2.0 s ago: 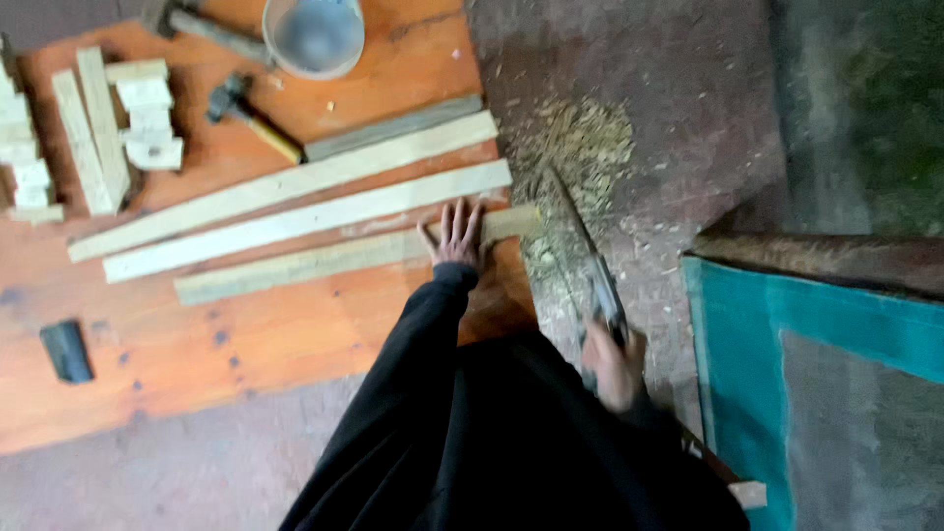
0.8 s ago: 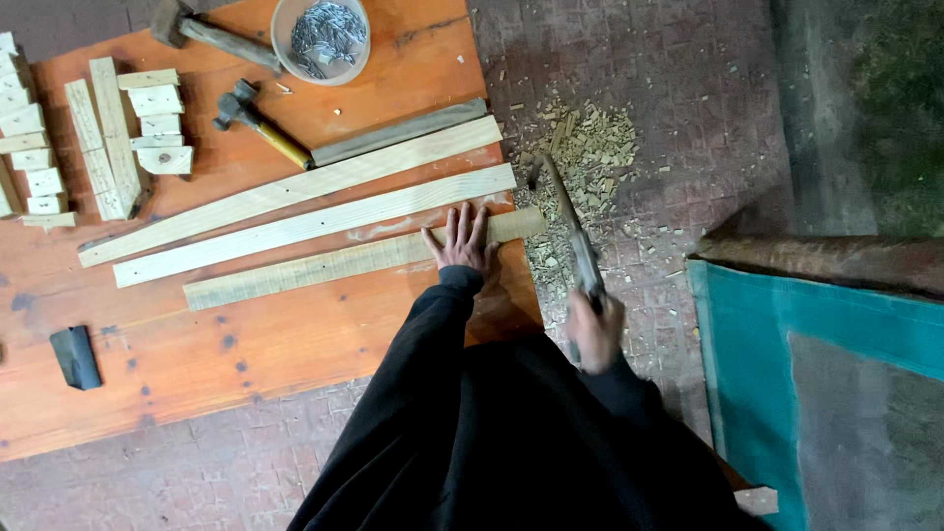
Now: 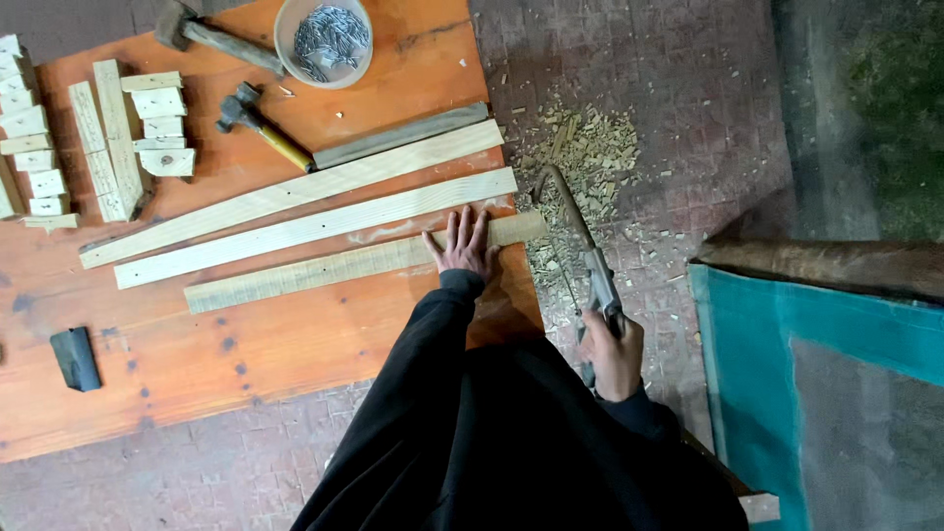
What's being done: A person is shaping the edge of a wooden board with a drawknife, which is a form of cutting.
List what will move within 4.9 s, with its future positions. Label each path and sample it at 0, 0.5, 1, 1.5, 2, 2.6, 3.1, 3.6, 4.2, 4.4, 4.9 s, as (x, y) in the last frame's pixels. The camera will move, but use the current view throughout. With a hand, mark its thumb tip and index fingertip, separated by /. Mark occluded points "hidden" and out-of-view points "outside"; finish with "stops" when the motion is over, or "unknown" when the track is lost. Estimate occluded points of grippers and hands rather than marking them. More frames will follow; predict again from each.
metal hacksaw: (592, 260) (550, 177) (591, 267) (549, 184) (584, 249) (561, 179) (542, 172) (563, 222) (549, 179) (549, 171) (563, 179)
right hand: (585, 310)/(588, 349) (545, 218)/(548, 226) (588, 322)/(596, 361) (544, 225)/(545, 238) (577, 304)/(580, 335) (549, 203)/(557, 211) (535, 214)/(539, 223) (552, 273)/(559, 294) (538, 220)/(545, 230) (544, 203)/(552, 209) (558, 197)/(563, 208)

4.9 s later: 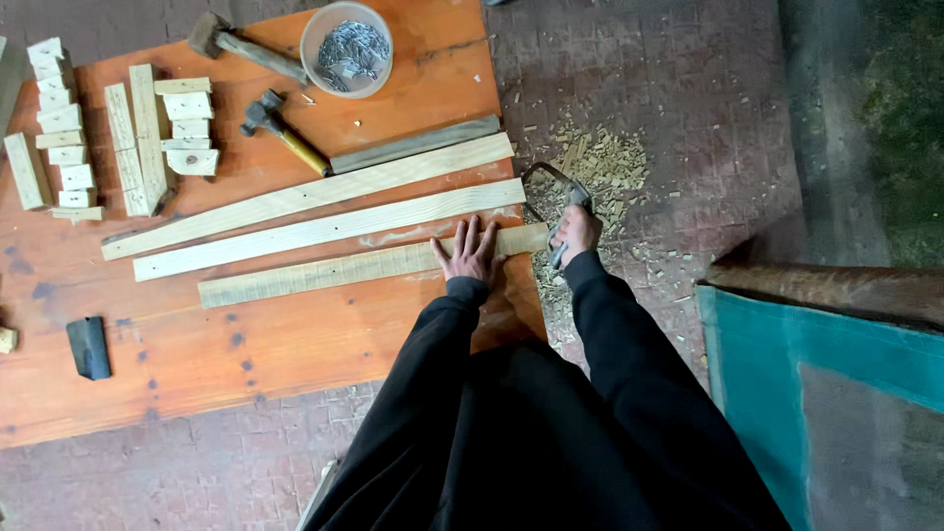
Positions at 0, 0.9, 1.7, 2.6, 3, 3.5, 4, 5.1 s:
metal hacksaw: (569, 192) (576, 206) (557, 213) (559, 192) (579, 267) (552, 199) (557, 213) (564, 225)
right hand: (564, 209)/(568, 220) (564, 233)/(573, 251) (546, 255)/(550, 277) (548, 232)/(550, 245) (567, 320)/(566, 348) (536, 240)/(572, 235) (546, 258)/(551, 280) (549, 269)/(570, 290)

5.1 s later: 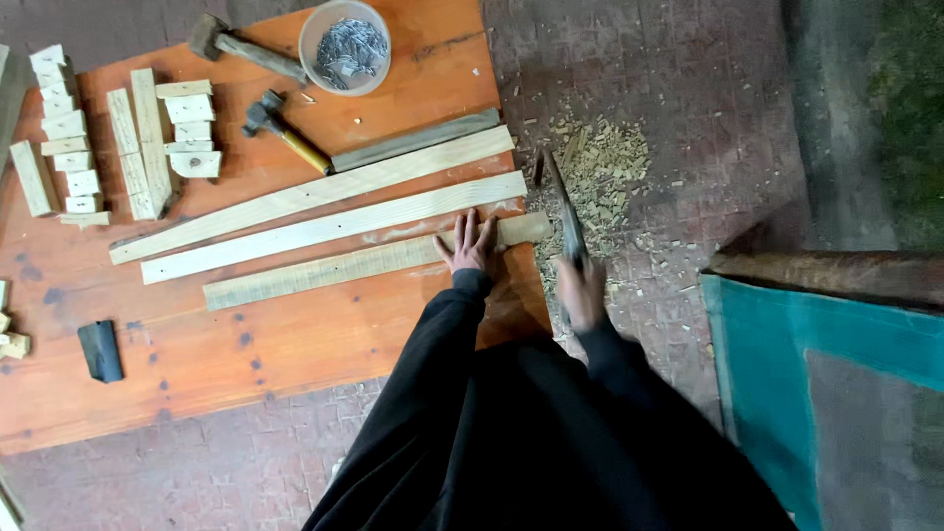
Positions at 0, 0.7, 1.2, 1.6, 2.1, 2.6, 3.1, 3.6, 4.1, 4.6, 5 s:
metal hacksaw: (568, 215) (567, 187) (568, 213) (575, 224) (567, 186) (575, 226) (560, 199) (577, 226) (553, 173) (572, 184) (579, 221)
right hand: (553, 260)/(575, 281) (557, 204)/(561, 220) (557, 255)/(564, 271) (569, 266)/(574, 291) (556, 222)/(557, 234) (561, 268)/(564, 296) (552, 247)/(560, 264) (565, 271)/(573, 291) (547, 200)/(557, 214) (570, 197)/(571, 205) (573, 266)/(576, 285)

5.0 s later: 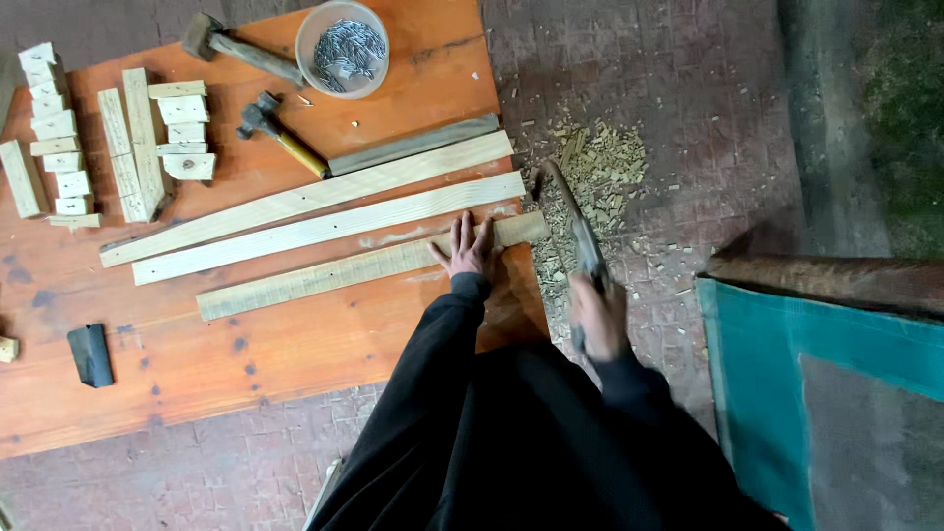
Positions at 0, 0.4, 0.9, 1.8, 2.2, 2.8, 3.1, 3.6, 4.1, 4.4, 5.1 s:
metal hacksaw: (580, 230) (554, 187) (574, 240) (563, 226) (565, 207) (574, 224) (584, 252) (591, 265) (554, 179) (564, 179) (583, 251)
left hand: (501, 249)/(488, 219) (499, 250)/(488, 220) (499, 247)/(487, 217) (499, 267)/(491, 237) (500, 258)/(493, 224) (503, 248)/(505, 216) stops
right hand: (573, 276)/(576, 295) (545, 224)/(549, 238) (570, 298)/(576, 322) (556, 272)/(566, 284) (560, 247)/(566, 263) (563, 272)/(568, 295) (577, 305)/(580, 340) (581, 320)/(592, 352) (548, 217)/(553, 232) (554, 213)/(557, 225) (572, 304)/(576, 333)

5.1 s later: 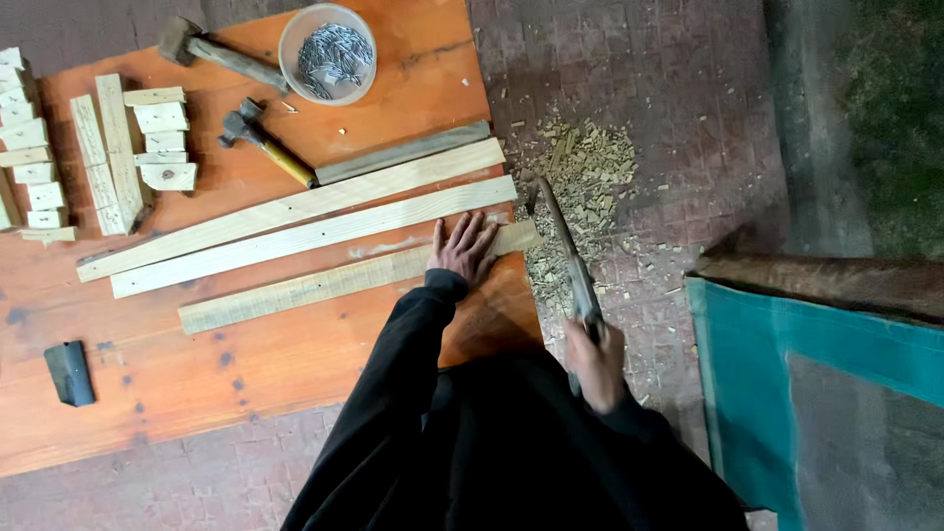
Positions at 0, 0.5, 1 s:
metal hacksaw: (577, 268) (549, 189) (579, 269)
right hand: (566, 322)/(570, 352) (535, 232)/(539, 244) (571, 324)/(579, 360)

